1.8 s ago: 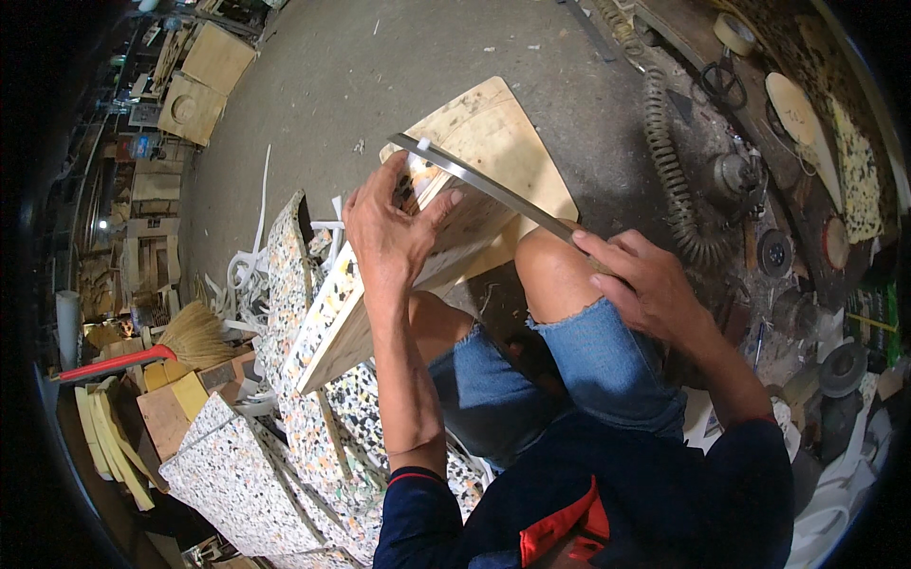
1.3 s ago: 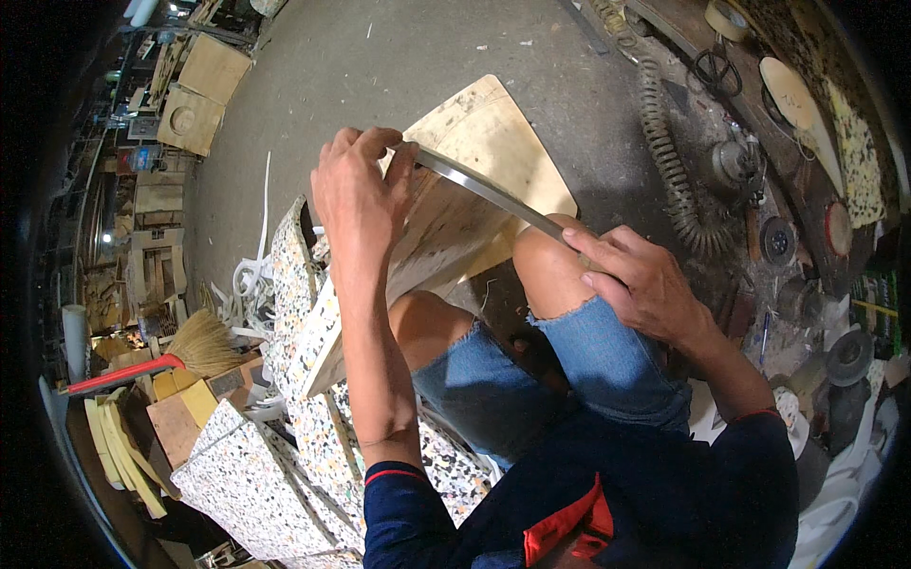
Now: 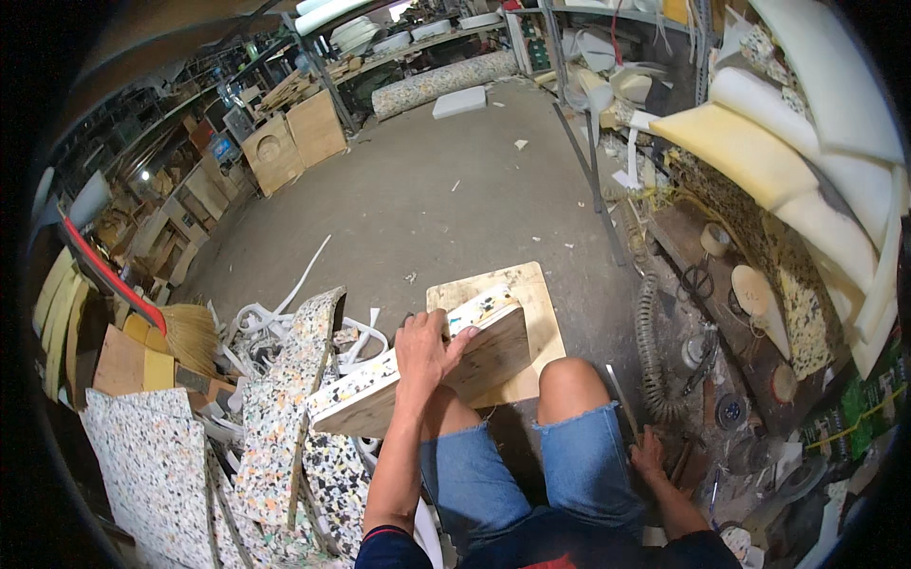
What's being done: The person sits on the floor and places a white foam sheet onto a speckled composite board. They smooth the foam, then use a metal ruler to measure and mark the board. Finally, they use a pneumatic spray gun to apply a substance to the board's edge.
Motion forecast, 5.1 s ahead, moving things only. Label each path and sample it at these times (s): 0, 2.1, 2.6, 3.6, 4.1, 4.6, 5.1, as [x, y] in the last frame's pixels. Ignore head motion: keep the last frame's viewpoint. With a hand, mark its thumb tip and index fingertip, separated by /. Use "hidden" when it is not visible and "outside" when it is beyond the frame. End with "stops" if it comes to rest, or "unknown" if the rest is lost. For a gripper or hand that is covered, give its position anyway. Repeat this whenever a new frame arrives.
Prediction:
plywood board padded with speckled foam: [427, 367] [455, 361] [426, 368] [433, 366] [427, 367] [431, 370] [446, 304]
left hand: [471, 333]/[441, 319] [331, 366]/[349, 331] [282, 393]/[309, 371] [385, 363]/[367, 357] [350, 410]/[349, 407] [308, 386]/[321, 381] [323, 350]/[327, 346]
right hand: [632, 446]/[646, 428] [454, 365]/[444, 304] [450, 369]/[451, 326] [499, 356]/[505, 304] [506, 354]/[514, 284] [514, 350]/[536, 327] [531, 238]/[538, 237]

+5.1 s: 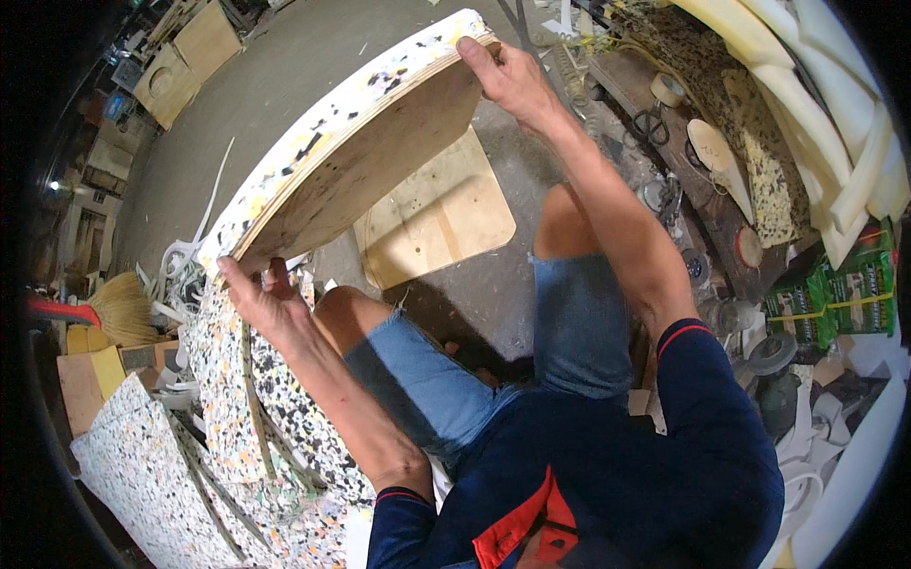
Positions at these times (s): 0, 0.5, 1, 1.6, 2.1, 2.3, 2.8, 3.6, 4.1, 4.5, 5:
plywood board padded with speckled foam: [356, 154] [383, 141] [380, 141] [379, 136] [388, 151] [390, 153] [389, 158] [403, 153] [401, 153] [397, 151] [390, 151]
metal spray gun with coiled hose: [658, 196] [657, 199] [656, 201] [656, 120] [493, 205] [445, 232] [450, 221] [527, 170] [579, 138] [560, 155] [444, 229]
left hand: [226, 258]/[234, 251] [272, 206]/[273, 223] [287, 202]/[280, 229] [292, 197]/[285, 217] [310, 215]/[297, 235] [316, 222]/[299, 237] [321, 234]/[300, 238] [312, 241]/[303, 244] [307, 241]/[303, 242] [306, 239]/[309, 240] [305, 232]/[304, 232]
right hand: [458, 52]/[465, 62] [610, 163]/[608, 163] [648, 218]/[666, 220] [679, 119]/[678, 129] [508, 204]/[495, 186] [443, 235]/[442, 218] [440, 204]/[443, 214] [539, 104]/[530, 133] [593, 71]/[586, 102] [561, 101]/[564, 129] [443, 181]/[443, 202]

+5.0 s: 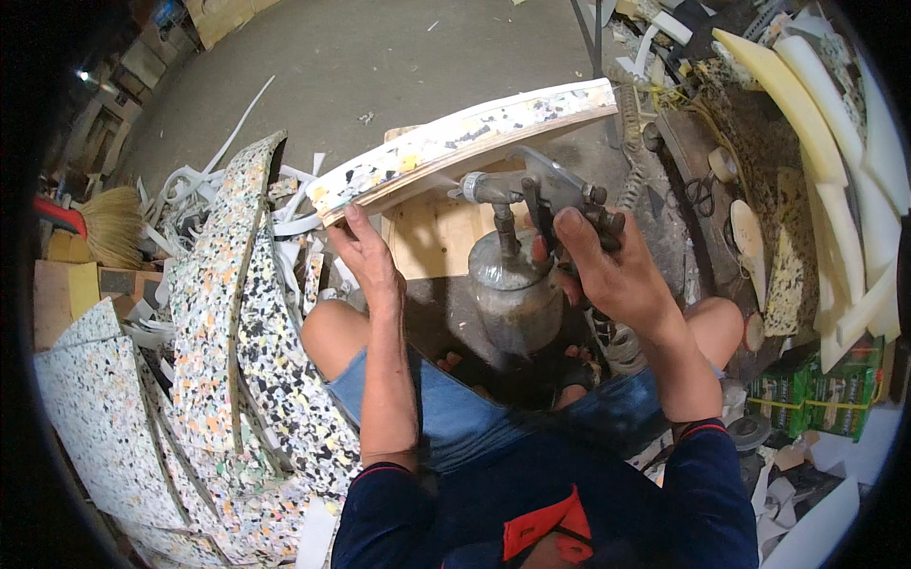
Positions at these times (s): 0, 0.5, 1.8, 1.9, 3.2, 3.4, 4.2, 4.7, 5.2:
plywood board padded with speckled foam: [463, 147] [464, 147] [373, 170] [371, 173] [352, 184] [353, 186] [400, 157] [453, 160] [456, 172]
metal spray gun with coiled hose: [520, 256] [654, 215] [603, 240] [596, 239] [573, 196] [570, 193] [685, 202] [798, 197] [703, 270]
left hand: [347, 206]/[340, 203] [341, 177]/[328, 193] [224, 244]/[248, 226] [224, 248]/[247, 228] [215, 273]/[236, 256] [215, 274]/[236, 258] [238, 236]/[261, 218] [291, 171]/[302, 180] [300, 209]/[297, 209]
right hand: [557, 216]/[535, 231] [687, 174]/[668, 196] [689, 176]/[609, 200] [679, 175]/[603, 201] [584, 148]/[576, 178] [572, 145]/[572, 174] [762, 168]/[705, 166] [883, 179]/[859, 160] [709, 279]/[712, 267]

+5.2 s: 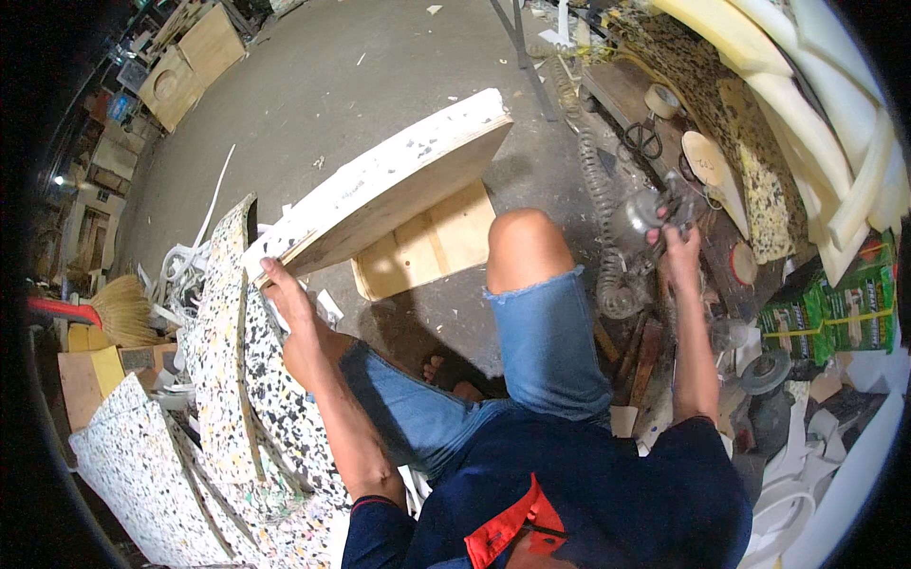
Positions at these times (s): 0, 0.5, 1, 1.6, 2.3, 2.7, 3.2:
plywood board padded with speckled foam: [384, 192] [393, 205] [396, 225] [410, 241] stops
long white foam strip: hidden hidden hidden outside outside [504, 559] outside
left hand: [262, 259]/[266, 260] [279, 286]/[277, 296] [302, 301]/[291, 302] [349, 300]/[324, 298] [393, 565]/outside outside unknown
right hand: [667, 221]/[668, 207] [650, 237]/[658, 226] [659, 227]/[675, 214] [644, 189]/[662, 190] [525, 171]/[529, 162] [494, 227]/[508, 223] [383, 545]/[325, 531]

